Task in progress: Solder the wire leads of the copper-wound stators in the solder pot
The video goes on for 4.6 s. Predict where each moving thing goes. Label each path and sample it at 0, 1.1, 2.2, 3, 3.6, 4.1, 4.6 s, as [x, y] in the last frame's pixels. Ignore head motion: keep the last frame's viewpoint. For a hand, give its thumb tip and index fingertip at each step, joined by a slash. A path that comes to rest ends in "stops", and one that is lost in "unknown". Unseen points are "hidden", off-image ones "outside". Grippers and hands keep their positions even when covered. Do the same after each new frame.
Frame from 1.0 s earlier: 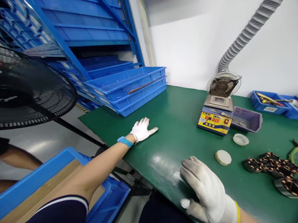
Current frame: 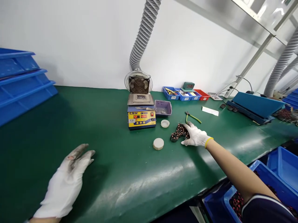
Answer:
small round white container: [158, 144] [158, 144] [164, 123] stops
bunch of copper-wound stators: [184, 131] [184, 131] [184, 131] [182, 135] [186, 141] [187, 148] [192, 156]
left hand: [90, 151]/[88, 144] [130, 177]/[126, 160] [131, 179]/[131, 163] [132, 180]/[130, 165] [133, 183]/[130, 169] [135, 182]/[128, 167] [133, 179]/[128, 165]
right hand: [183, 144]/[184, 123] [164, 151]/[160, 130] [162, 129]/[163, 121] [176, 141]/[177, 126] [175, 144]/[179, 130] [172, 145]/[181, 134] [176, 151]/[181, 138]

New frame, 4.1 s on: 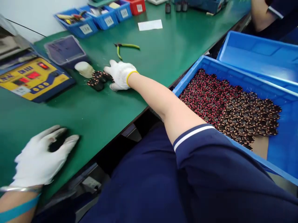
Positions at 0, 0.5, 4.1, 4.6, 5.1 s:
bunch of copper-wound stators: [107, 77] [113, 80] [267, 144] [277, 145] [256, 117]
right hand: [109, 88]/[114, 71] [115, 91]/[114, 75] [258, 145]/[269, 150] [272, 145]/[282, 150] [252, 127]/[255, 125]

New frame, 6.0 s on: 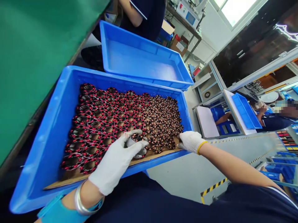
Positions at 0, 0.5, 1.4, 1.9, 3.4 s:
left hand: [147, 140]/[141, 131] [148, 142]/[144, 132] [144, 142]/[142, 132] [132, 137]/[140, 131] [130, 136]/[144, 133]
right hand: [180, 144]/[182, 140] [179, 144]/[182, 135] [179, 143]/[181, 141] [153, 142]/[153, 129] [184, 143]/[188, 142]

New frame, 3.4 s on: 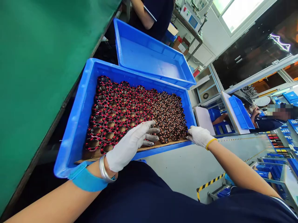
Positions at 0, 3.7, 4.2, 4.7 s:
right hand: [188, 136]/[191, 136] [143, 202]/[127, 201] unknown

